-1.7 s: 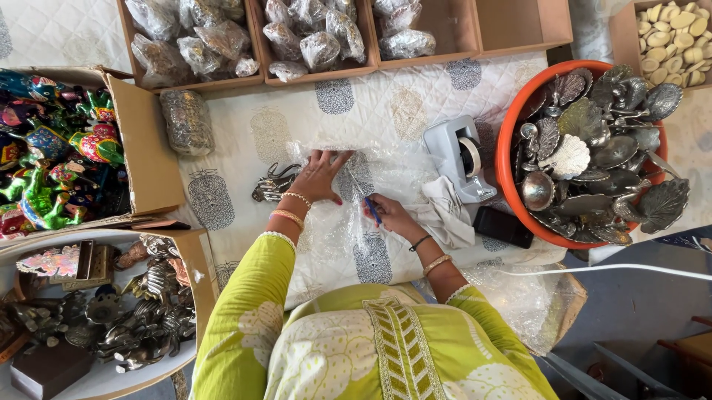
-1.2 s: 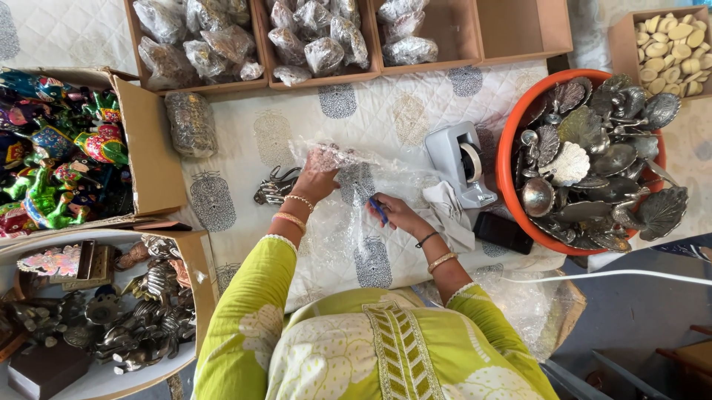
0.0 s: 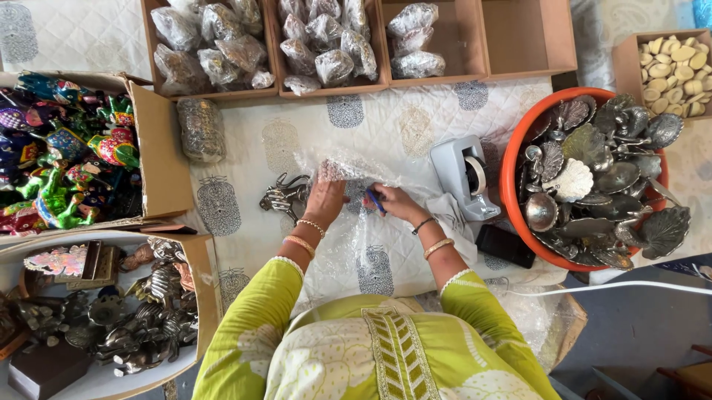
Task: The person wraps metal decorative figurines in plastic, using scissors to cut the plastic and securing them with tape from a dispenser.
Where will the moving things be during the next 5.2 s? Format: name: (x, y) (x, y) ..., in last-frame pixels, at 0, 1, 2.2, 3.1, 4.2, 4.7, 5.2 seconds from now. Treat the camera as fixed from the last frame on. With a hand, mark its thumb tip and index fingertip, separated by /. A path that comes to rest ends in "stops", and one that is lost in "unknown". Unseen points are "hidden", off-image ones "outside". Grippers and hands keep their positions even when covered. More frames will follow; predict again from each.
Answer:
blue-handled scissors: (373, 198) (379, 191) (382, 174) (390, 254) (426, 207) (431, 206) (431, 206)
left hand: (349, 198)/(341, 172) (337, 188)/(364, 162) (337, 193)/(366, 164) (363, 187)/(388, 168) (377, 232)/(403, 228) (335, 255)/(339, 233) (326, 250)/(320, 227)
right hand: (368, 202)/(366, 199) (365, 200)/(374, 194) (375, 170)/(373, 175) (399, 247)/(410, 231) (426, 195)/(428, 178) (369, 194)/(380, 173) (389, 198)/(386, 184)

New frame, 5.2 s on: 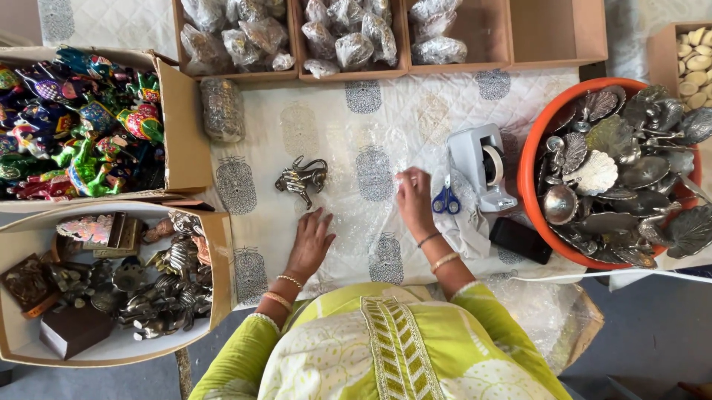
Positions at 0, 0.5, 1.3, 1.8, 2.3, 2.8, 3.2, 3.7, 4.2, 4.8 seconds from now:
dark metal figurine: (301, 180) (301, 180) (301, 180) (301, 180) (301, 180) (301, 180) (301, 180) (301, 180) (305, 185) (322, 179)
clear plastic wrap sheet: (362, 194) (360, 206) (365, 194) (367, 187) (369, 184) (375, 191) (373, 186) (364, 192) (356, 200) (356, 200)
left hand: (336, 238)/(332, 215) (333, 215)/(337, 201) (332, 202)/(335, 206) (336, 198)/(331, 198) (332, 197)/(328, 195) (339, 210)/(330, 194) (335, 209)/(331, 192) (338, 220)/(341, 197) (301, 205)/(307, 166) (323, 200)/(319, 166)
right hand: (402, 189)/(399, 174) (382, 228)/(375, 223) (403, 158)/(395, 156) (397, 172)/(401, 179) (370, 197)/(387, 159) (394, 204)/(405, 182) (393, 202)/(408, 176) (387, 204)/(384, 185) (362, 224)/(362, 182) (362, 226)/(366, 181)

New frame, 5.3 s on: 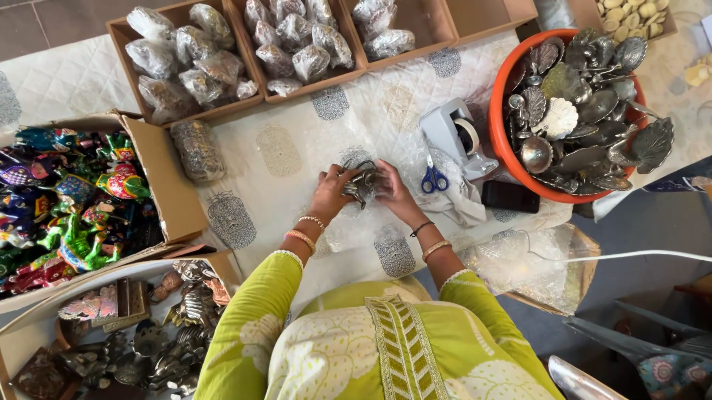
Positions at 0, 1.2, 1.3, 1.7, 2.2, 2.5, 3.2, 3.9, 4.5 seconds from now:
clear plastic wrap sheet: (362, 194) (362, 180) (360, 179) (356, 177) (359, 172) (364, 170) (360, 176) (366, 173) (360, 177)
left hand: (355, 203)/(360, 171) (344, 186)/(343, 167) (344, 188)/(340, 174) (340, 190)/(337, 183) (345, 168)/(347, 170) (364, 195)/(366, 179) (354, 200)/(365, 190) (344, 198)/(353, 172) (335, 203)/(340, 194)
right hand: (373, 202)/(380, 162) (375, 196)/(374, 189) (371, 184)/(370, 175) (361, 172)/(368, 166) (362, 174)/(367, 167) (367, 159)/(367, 155) (371, 186)/(364, 177) (378, 203)/(367, 191) (369, 210)/(367, 193)

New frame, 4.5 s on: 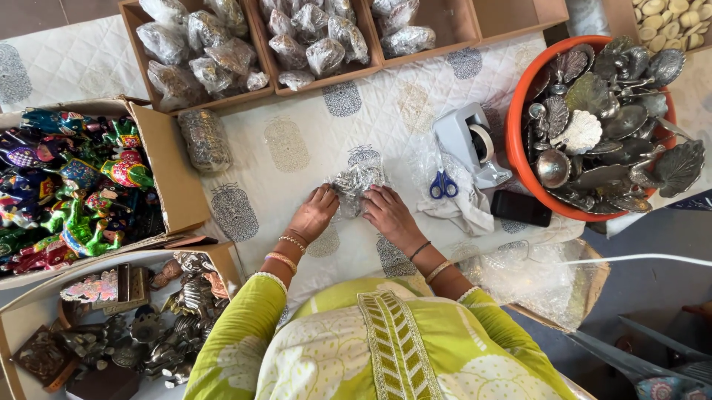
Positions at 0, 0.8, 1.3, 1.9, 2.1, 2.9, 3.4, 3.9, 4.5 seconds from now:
left hand: (329, 208)/(335, 199) (321, 189)/(317, 164) (313, 177)/(319, 172) (336, 190)/(331, 188) (332, 189)/(330, 186) (326, 177)/(326, 151) (344, 199)/(330, 169) (336, 216)/(325, 162) (333, 220)/(329, 162)
right hand: (363, 219)/(362, 201) (352, 213)/(358, 180) (352, 209)/(343, 195) (357, 207)/(353, 194) (356, 207)/(354, 191) (376, 191)/(386, 171) (406, 206)/(401, 201) (364, 200)/(353, 174) (369, 201)/(346, 192)

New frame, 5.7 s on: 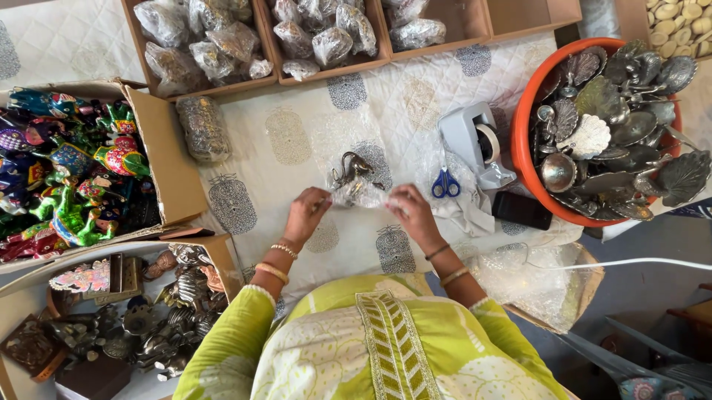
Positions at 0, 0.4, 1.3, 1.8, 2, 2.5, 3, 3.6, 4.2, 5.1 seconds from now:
clear plastic wrap sheet: (358, 191) (352, 181) (347, 177) (346, 177) (347, 177) (352, 173) (361, 173) (357, 169) (350, 165) (362, 172)
left hand: (330, 204)/(330, 201) (333, 181)/(328, 178) (319, 179)/(303, 175) (336, 187)/(336, 186) (340, 189)/(341, 184) (356, 201)/(352, 184) (353, 200)/(357, 172) (354, 200)/(360, 182) (355, 202)/(359, 182) (355, 196)/(358, 166)
right hand: (387, 207)/(387, 202) (368, 169)/(371, 162) (343, 186)/(345, 174) (343, 184)/(346, 173) (352, 182)/(347, 171) (366, 177)/(358, 165) (393, 162)/(392, 157) (374, 171)/(378, 163) (347, 142)/(316, 128) (371, 188)/(363, 177)

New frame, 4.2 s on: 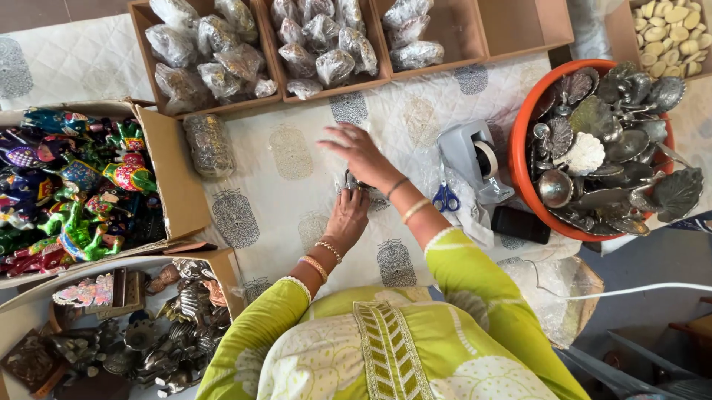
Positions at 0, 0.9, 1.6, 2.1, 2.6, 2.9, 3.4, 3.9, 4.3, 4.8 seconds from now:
dark metal figurine: (354, 187) (364, 189) (365, 186) stops
clear plastic wrap sheet: (354, 178) (366, 185) (371, 180) (369, 183) (369, 181) (373, 183) (373, 181) stops
left hand: (359, 213)/(363, 194) (359, 208)/(362, 179) (358, 208)/(367, 185) (358, 210)/(366, 187) (358, 210)/(373, 192) (355, 209)/(374, 194) (358, 208)/(375, 195) (354, 208)/(378, 193) (357, 208)/(375, 193) (354, 210)/(372, 192)
right hand: (351, 155)/(321, 142) (374, 200)/(367, 190) (379, 168)/(392, 138) (380, 199)/(379, 192) (376, 203)/(378, 192) (392, 200)/(393, 181) (392, 194)/(389, 184) (386, 195)/(386, 193) (387, 202)/(383, 194) (380, 195)/(381, 185)

